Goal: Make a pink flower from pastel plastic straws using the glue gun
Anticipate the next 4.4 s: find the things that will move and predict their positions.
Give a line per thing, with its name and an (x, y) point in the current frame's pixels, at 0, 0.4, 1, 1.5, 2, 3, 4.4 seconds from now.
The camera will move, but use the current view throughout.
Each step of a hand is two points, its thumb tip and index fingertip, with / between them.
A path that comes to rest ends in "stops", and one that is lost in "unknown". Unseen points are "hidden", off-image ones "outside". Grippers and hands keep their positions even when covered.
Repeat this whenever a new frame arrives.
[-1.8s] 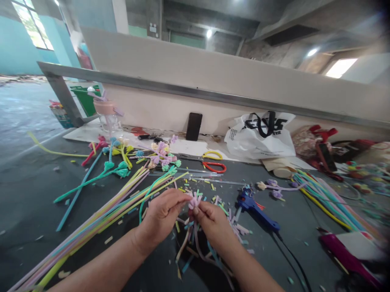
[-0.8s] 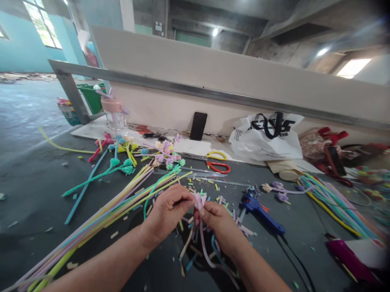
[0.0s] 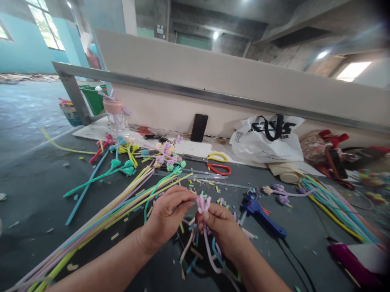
pink pipe-cleaner flower with long stem: (204, 206) (203, 208) (206, 210) (208, 210) (210, 207) (202, 214) (200, 205)
left hand: (191, 202)/(197, 201) (195, 208)/(196, 212) (197, 210)/(199, 211) (194, 208)/(200, 203) (195, 209)/(200, 209) (196, 207)/(201, 206) (192, 206)/(192, 210)
right hand: (202, 213)/(199, 221) (200, 214)/(198, 222) (205, 217)/(203, 227) (206, 216)/(204, 230) (209, 215)/(207, 229) (206, 221)/(200, 236) (197, 211)/(198, 226)

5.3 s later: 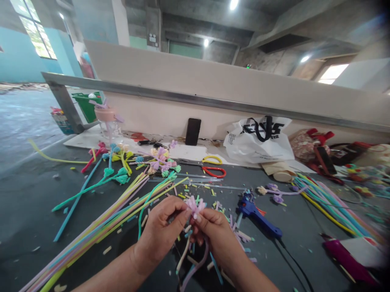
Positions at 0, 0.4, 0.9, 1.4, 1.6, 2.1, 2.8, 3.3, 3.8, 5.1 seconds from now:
pink pipe-cleaner flower with long stem: (195, 208) (196, 207) (199, 208) (199, 210) (199, 209) (197, 214) (202, 216) (203, 225) (200, 225) (201, 230)
left hand: (188, 212)/(188, 222) (190, 215)/(190, 225) (184, 211)/(189, 211) (190, 214)/(191, 219) (190, 214)/(192, 221) (189, 215)/(189, 218) (180, 210)/(188, 213) (195, 223)/(195, 223) (193, 220)/(194, 226) (195, 226)/(202, 227)
right hand: (193, 216)/(193, 226) (196, 214)/(196, 226) (201, 217)/(199, 227) (203, 220)/(203, 237) (203, 219)/(202, 233) (200, 222)/(197, 233) (206, 224)/(202, 234) (204, 227)/(200, 239) (204, 224)/(208, 242) (201, 233)/(198, 244)

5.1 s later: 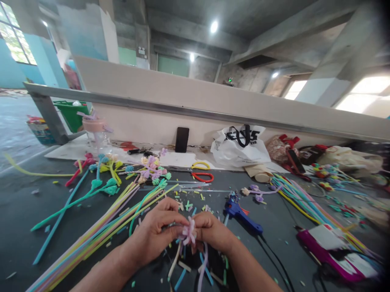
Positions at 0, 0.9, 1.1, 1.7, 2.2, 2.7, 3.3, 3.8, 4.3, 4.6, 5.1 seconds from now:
pink pipe-cleaner flower with long stem: (190, 231) (188, 240) (185, 241) (188, 212) (186, 213) (183, 213) (181, 214) (184, 214) (183, 216) (189, 213) (207, 195)
left hand: (184, 228)/(191, 228) (182, 232)/(189, 237) (181, 230)/(186, 238) (174, 209)/(176, 210) (177, 217)/(177, 224) (180, 214)/(180, 221) (178, 216)/(170, 223) (178, 210)/(177, 224) (182, 222)/(174, 227) (181, 211)/(180, 225) (180, 215)/(181, 219)
right hand: (190, 234)/(188, 245) (192, 242)/(192, 254) (189, 242)/(191, 254) (191, 215)/(194, 231) (191, 216)/(190, 229) (193, 218)/(187, 225) (190, 215)/(189, 230) (188, 217)/(188, 232) (186, 220)/(185, 233) (191, 218)/(188, 228) (212, 203)/(208, 208)

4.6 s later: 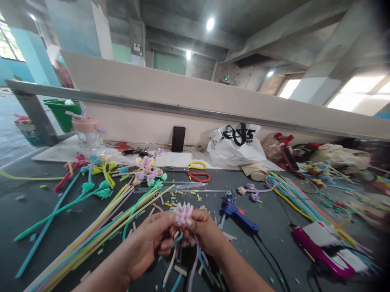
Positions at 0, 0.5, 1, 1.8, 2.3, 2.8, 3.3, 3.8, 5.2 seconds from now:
pink pipe-cleaner flower with long stem: (183, 216) (201, 197) (209, 191) (202, 196) (199, 194) (194, 205) (185, 216) (186, 217) (191, 218)
left hand: (175, 214)/(174, 230) (174, 218)/(176, 222) (175, 215)/(173, 230) (207, 200)/(206, 206) (199, 201)/(198, 207) (189, 200)/(192, 205) (179, 216)/(180, 222) (182, 213)/(181, 221) (189, 210)/(190, 218)
right hand: (185, 221)/(183, 231) (207, 205)/(203, 210) (211, 200)/(205, 206) (203, 204)/(195, 209) (199, 201)/(198, 214) (199, 211)/(194, 218) (191, 219)/(191, 230) (193, 220)/(191, 231) (199, 218)/(199, 233)

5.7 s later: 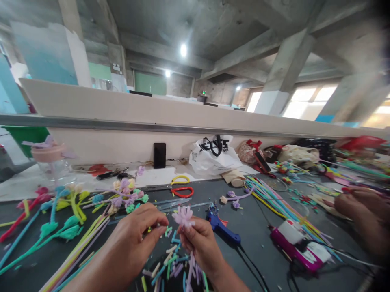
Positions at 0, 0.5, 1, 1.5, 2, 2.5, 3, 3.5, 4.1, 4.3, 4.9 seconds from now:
pink pipe-cleaner flower with long stem: (183, 217) (192, 211) (179, 217) (176, 218) (172, 221) (173, 221) (171, 222) (170, 223) (177, 217) (184, 211) (171, 213)
left hand: (164, 225)/(166, 233) (168, 225)/(168, 235) (178, 223)/(176, 234) (175, 226)/(173, 231) (162, 223)/(165, 220) (166, 222)/(167, 230) (163, 221)/(167, 226) (167, 229)/(165, 232) (161, 211)/(165, 213) (169, 220)/(169, 237) (177, 218)/(179, 227)
right hand: (185, 226)/(183, 238) (194, 219)/(190, 228) (185, 225)/(179, 235) (181, 225)/(179, 237) (175, 228)/(175, 243) (175, 231)/(177, 245) (175, 232)/(177, 245) (173, 234)/(172, 245) (178, 224)/(174, 238) (185, 219)/(179, 228) (176, 225)/(167, 245)

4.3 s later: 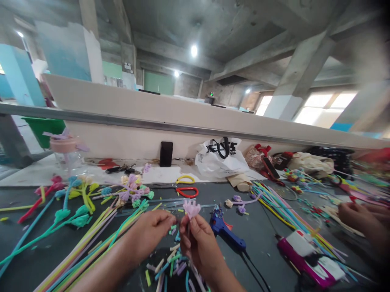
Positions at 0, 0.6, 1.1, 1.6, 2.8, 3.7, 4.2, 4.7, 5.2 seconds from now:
pink pipe-cleaner flower with long stem: (192, 210) (179, 211) (174, 211) (177, 212) (165, 224) (165, 233) (165, 234) (167, 237) (162, 237)
left hand: (177, 218)/(177, 234) (185, 217)/(186, 226) (179, 215)/(177, 224) (173, 215)/(181, 220) (165, 231)/(159, 247) (159, 250)/(161, 244) (163, 244)/(156, 265) (168, 246)/(159, 269) (158, 244)/(153, 259)
right hand: (193, 218)/(186, 227) (184, 223)/(173, 242) (189, 214)/(185, 216) (189, 214)/(185, 216) (184, 230)/(181, 228) (170, 239)/(172, 252) (175, 246)/(166, 238) (177, 244)/(171, 250) (178, 252)/(172, 242)

